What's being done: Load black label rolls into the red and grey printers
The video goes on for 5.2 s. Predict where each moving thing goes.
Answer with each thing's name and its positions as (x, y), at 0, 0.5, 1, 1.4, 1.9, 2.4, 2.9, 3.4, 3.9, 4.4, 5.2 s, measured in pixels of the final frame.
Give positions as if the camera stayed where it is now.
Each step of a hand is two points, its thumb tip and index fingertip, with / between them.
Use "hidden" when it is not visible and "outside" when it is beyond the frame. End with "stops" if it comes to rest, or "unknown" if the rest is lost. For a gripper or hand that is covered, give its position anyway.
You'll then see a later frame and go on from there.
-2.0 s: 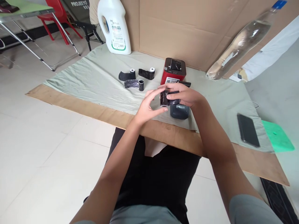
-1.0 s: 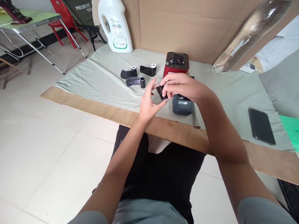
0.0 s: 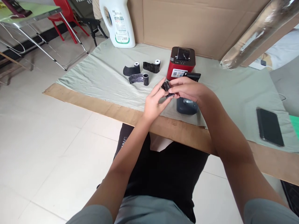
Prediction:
grey portable printer: (188, 105) (188, 105) (188, 105) (188, 105) (188, 105) (188, 105) (188, 105) (188, 105) (188, 105) (188, 98) (187, 101)
black label roll: (166, 87) (153, 68) (153, 73) stops
black label roll: (135, 68) (135, 68) (135, 68) (134, 65) (203, 65) (185, 82) (190, 73) (186, 81) (196, 75) (194, 92) (192, 92)
left hand: (173, 98)/(168, 96) (170, 98)/(170, 102) (172, 102)/(173, 104) (170, 100)/(171, 102) (162, 97)/(161, 101) (180, 90)/(184, 79) (185, 86)/(180, 73) (190, 91)/(177, 77) (198, 103)/(187, 91) (200, 113)/(181, 117) (199, 113)/(183, 118)
right hand: (164, 93)/(168, 91) (150, 74)/(153, 66) (149, 55)/(148, 49) (135, 67)/(134, 65) (201, 61)/(198, 64) (192, 68)/(184, 80) (190, 84)/(188, 74) (183, 87)/(191, 77) (192, 71)/(188, 73) (193, 93)/(187, 90) (192, 92)/(188, 89)

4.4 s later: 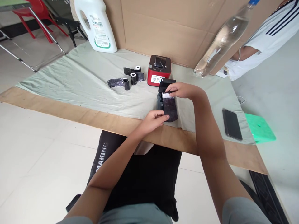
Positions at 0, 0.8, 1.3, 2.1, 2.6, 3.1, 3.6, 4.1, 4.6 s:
grey portable printer: (163, 102) (162, 104) (162, 104) (164, 104) (164, 104) (162, 104) (169, 98) (179, 79) (180, 76)
black label roll: (169, 96) (167, 96) (164, 100) (168, 109) (168, 109) hidden hidden hidden hidden
left hand: (172, 115)/(157, 120) (172, 116)/(159, 120) (171, 116)/(161, 121) (170, 116)/(166, 122) (169, 116)/(167, 122) (170, 133)/(165, 134) (162, 133)/(159, 137) (165, 135)/(163, 137) (148, 78)/(151, 66)
right hand: (169, 97)/(165, 94) (169, 96)/(165, 93) (167, 99)/(163, 97) (168, 98)/(164, 90) (167, 100)/(167, 92) (155, 113)/(163, 99) (164, 105)/(183, 91) (174, 88)/(194, 78) (160, 81)/(169, 70)

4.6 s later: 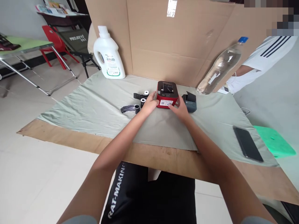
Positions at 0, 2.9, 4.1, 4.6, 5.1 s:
red printer with black lid: (167, 95) (182, 113) (175, 112) stops
black label roll: hidden hidden (175, 103) (174, 113) (175, 105)
left hand: (158, 105)/(159, 94) (178, 124)/(170, 123) (167, 110)/(171, 106) (165, 112)/(172, 113) (171, 94)/(169, 97)
right hand: (169, 106)/(176, 95) (172, 127)/(184, 112) (189, 104)/(184, 109) (167, 110)/(171, 109) (178, 108)/(179, 106)

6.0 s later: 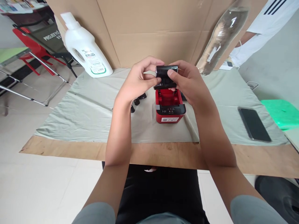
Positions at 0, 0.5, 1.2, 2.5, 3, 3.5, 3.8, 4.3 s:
black label roll: (137, 88) (137, 88) (137, 88) (137, 88) (137, 90) (149, 86) (166, 81) (170, 99)
black label roll: (166, 73) (165, 76) (156, 82) (116, 99) stops
left hand: (168, 80)/(165, 68) (167, 81)/(164, 74) (160, 94)/(165, 74) unknown
right hand: (164, 73)/(168, 72) (162, 77)/(167, 71) (159, 88)/(160, 80) (117, 104)/(114, 100) (139, 91)/(139, 87) (151, 86)/(149, 78) (169, 83)/(168, 80) (174, 97)/(169, 99)

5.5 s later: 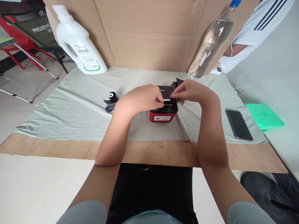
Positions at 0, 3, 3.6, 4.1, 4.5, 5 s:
grey portable printer: (178, 85) (178, 90) (164, 107) (164, 106) (165, 108) (168, 111)
red printer with black lid: (164, 106) (159, 78) stops
left hand: (161, 107)/(160, 111) (155, 98)/(148, 85) (155, 116)/(160, 104) (155, 115)/(160, 105) (154, 113)/(160, 100) (153, 114)/(160, 99)
right hand: (172, 99)/(173, 101) (173, 98)/(188, 85) (157, 114)/(171, 97) (157, 114)/(173, 96) (160, 111)/(173, 94) (182, 103)/(179, 98)

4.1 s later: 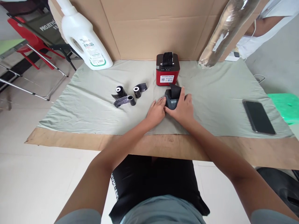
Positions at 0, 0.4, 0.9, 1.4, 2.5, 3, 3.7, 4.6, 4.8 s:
grey portable printer: (173, 99) (175, 101) (179, 105) (179, 102) (174, 101) (175, 103) stops
black label roll: hidden hidden (186, 101) (186, 101) (175, 99) (177, 90) (157, 89) (157, 96) (156, 95)
left hand: (163, 109)/(168, 98) (162, 107)/(169, 93) (161, 107)/(168, 92) (165, 102)/(166, 83) (166, 104)/(168, 89) (162, 96)/(165, 92) (155, 93)/(155, 87) (160, 105)/(158, 86) (159, 103)/(156, 84)
right hand: (165, 107)/(183, 88) (169, 105)/(183, 86) (194, 95)/(190, 90) (192, 94)/(188, 93) (173, 98)/(173, 94) (175, 94)/(173, 90) (158, 89)/(158, 89) (162, 98)/(160, 88) (163, 95)/(161, 85)

